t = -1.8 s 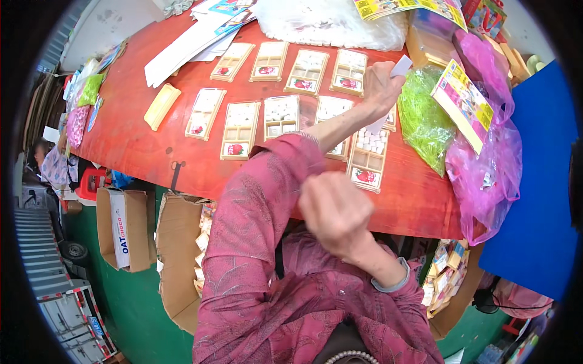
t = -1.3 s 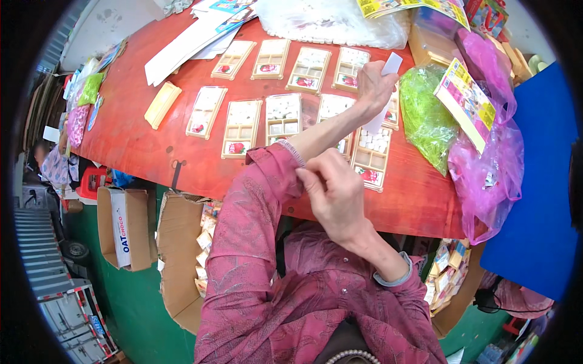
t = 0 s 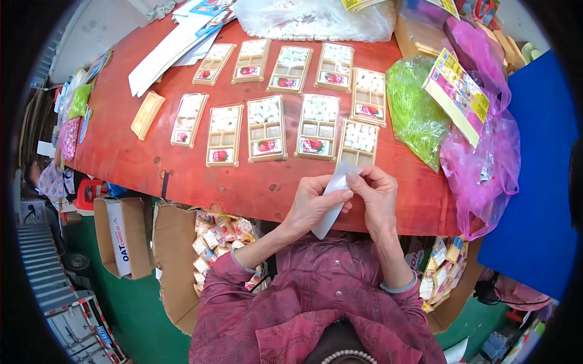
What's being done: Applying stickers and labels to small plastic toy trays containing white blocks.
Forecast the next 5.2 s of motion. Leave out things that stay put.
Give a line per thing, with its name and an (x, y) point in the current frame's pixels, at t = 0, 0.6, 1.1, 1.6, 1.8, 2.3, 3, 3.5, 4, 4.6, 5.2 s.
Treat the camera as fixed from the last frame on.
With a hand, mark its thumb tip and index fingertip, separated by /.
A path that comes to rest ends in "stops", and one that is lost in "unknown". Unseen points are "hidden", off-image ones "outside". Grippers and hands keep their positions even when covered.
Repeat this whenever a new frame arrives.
pink label strip: (334, 198) (415, 205) (438, 228) (427, 201) (398, 205) (387, 201) (380, 230) (369, 203) (360, 189) (361, 183) (358, 184)
beige toy tray with white blocks: (357, 147) (357, 147) (362, 149) (364, 175) stops
left hand: (348, 191)/(351, 186) (346, 204)/(344, 195) (367, 191)/(373, 166) (365, 217)/(369, 195) (371, 207)/(371, 190) (367, 177)/(378, 177) (363, 227)/(371, 218) (337, 199)/(339, 188) (334, 175)/(333, 152) (333, 168)/(332, 146) (330, 167)/(330, 148)
right hand: (351, 175)/(350, 177) (458, 193)/(452, 182) (480, 218)/(477, 210) (443, 238)/(447, 234) (420, 248)/(420, 241) (398, 248)/(396, 237) (408, 215)/(413, 211) (401, 208)/(408, 200) (386, 204)/(390, 200) (386, 190)/(388, 194) (382, 190)/(386, 196)

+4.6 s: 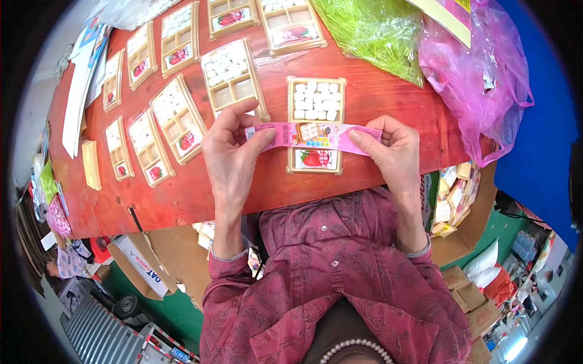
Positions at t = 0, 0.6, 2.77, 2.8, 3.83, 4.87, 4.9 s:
pink label strip: (314, 136) (314, 134) (265, 206) (267, 207) (321, 253) (316, 251) (316, 251)
beige toy tray with white blocks: (315, 123) (315, 123) (258, 187) (259, 188) (355, 258) (334, 264) (334, 264)
left hand: (270, 130)/(257, 103) (270, 127)/(259, 105) (267, 222)/(260, 203) (268, 222)/(260, 203) (309, 269)/(306, 255) (319, 242)/(310, 233) (319, 243)/(309, 232)
right hand: (353, 132)/(359, 135) (350, 130)/(358, 135) (308, 199)/(312, 182) (306, 200)/(310, 182) (373, 241)/(348, 231) (337, 249)/(330, 236) (333, 250)/(329, 236)

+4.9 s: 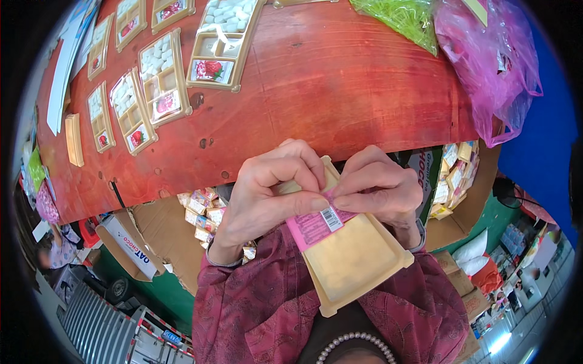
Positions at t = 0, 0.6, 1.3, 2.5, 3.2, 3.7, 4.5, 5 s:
pink label strip: (321, 222) (319, 214) (312, 205) hidden hidden hidden hidden hidden
beige toy tray with white blocks: (342, 238) (336, 232) (329, 226) hidden hidden hidden hidden hidden
yellow sticker sheet: (475, 8) (475, 8) (475, 8) outside (361, 58) (341, 68) (375, 81) (378, 81)
pink label strip: hidden hidden hidden outside (349, 70) (329, 99) (342, 105) (343, 105)
left hand: (325, 212)/(312, 200) (325, 197)/(309, 193) (306, 175)/(309, 170) (193, 229)/(181, 225) (306, 104)/(296, 64) (305, 129)/(307, 105) (333, 133)/(336, 116) (337, 129)/(343, 114)
right hand: (340, 222)/(337, 204) (337, 215)/(333, 198) (329, 211)/(327, 195) outside (352, 116)/(348, 87) (301, 118)/(302, 79) (336, 130)/(329, 110) (337, 130)/(336, 113)

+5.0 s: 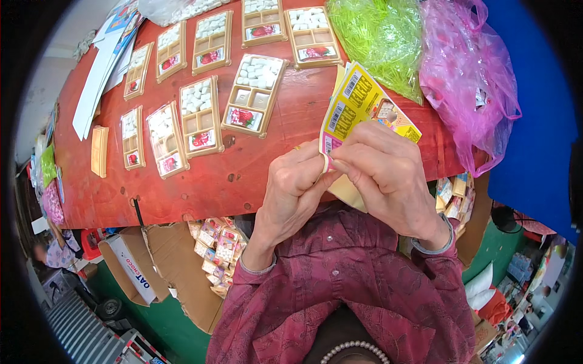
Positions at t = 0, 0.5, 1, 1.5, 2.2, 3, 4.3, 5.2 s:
yellow sticker sheet: (366, 135) (363, 132) (361, 136) (356, 131) (362, 135) (369, 138) (360, 110) (346, 135)
pink label strip: (346, 153) (344, 151) (343, 148) (343, 149) (346, 150) (354, 143) (476, 160) (435, 175)
left hand: (341, 170)/(346, 158) (339, 172)/(344, 154) (341, 161)/(342, 150) (319, 159)/(327, 153) (330, 157)/(329, 156) (336, 154)/(339, 153) (293, 132)/(307, 124) (270, 110)/(256, 87)
right hand: (341, 170)/(340, 157) (343, 164)/(342, 151) (344, 155)/(343, 145) (334, 153)/(329, 135) (343, 154)/(341, 142) (349, 142)/(353, 138) (519, 167)/(516, 145) (485, 159)/(481, 138)

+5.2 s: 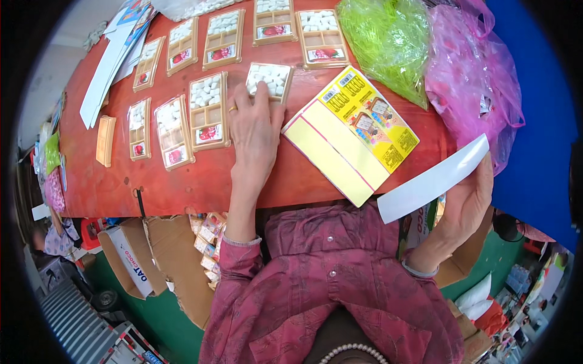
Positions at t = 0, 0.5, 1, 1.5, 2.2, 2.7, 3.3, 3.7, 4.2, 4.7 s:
pink label strip: (437, 180) (425, 179) (338, 174) (267, 196) (262, 198) (262, 190) (268, 182) (264, 186) (264, 182) (262, 181)
beige toy tray with white blocks: (265, 98) (265, 155) (260, 180) (263, 175) stops
left hand: (279, 107)/(265, 84) (283, 165)/(252, 144) (286, 207)/(245, 175) (298, 218)/(271, 179) (236, 200)/(221, 183) (242, 190)/(226, 178) (233, 188)/(224, 180) (228, 188)/(225, 191) (267, 201)/(222, 182) (271, 200)/(215, 179)
right hand: (487, 165)/(483, 144) (480, 158)/(475, 133) (355, 165)/(356, 162) (279, 206)/(269, 185) (295, 200)/(297, 176) (290, 190)/(294, 168) (293, 182)/(299, 164) (285, 186)/(290, 170) (284, 185)/(292, 172) (286, 183)/(290, 166)

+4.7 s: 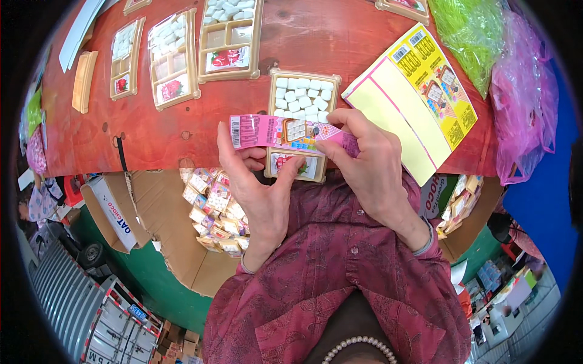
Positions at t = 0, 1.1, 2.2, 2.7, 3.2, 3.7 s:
pink label strip: (294, 133) (287, 134) (295, 135) (286, 132) (281, 131) (266, 131)
left hand: (299, 158)/(226, 124) (261, 139)/(211, 122) (264, 142)/(229, 128) (255, 138)/(213, 122) (250, 139)/(209, 121) (287, 156)/(203, 137)
right hand: (325, 140)/(336, 119) (284, 109)/(283, 99) (278, 103)/(281, 95) (279, 103)/(286, 95) (282, 118)/(283, 100) (268, 127)/(257, 106)

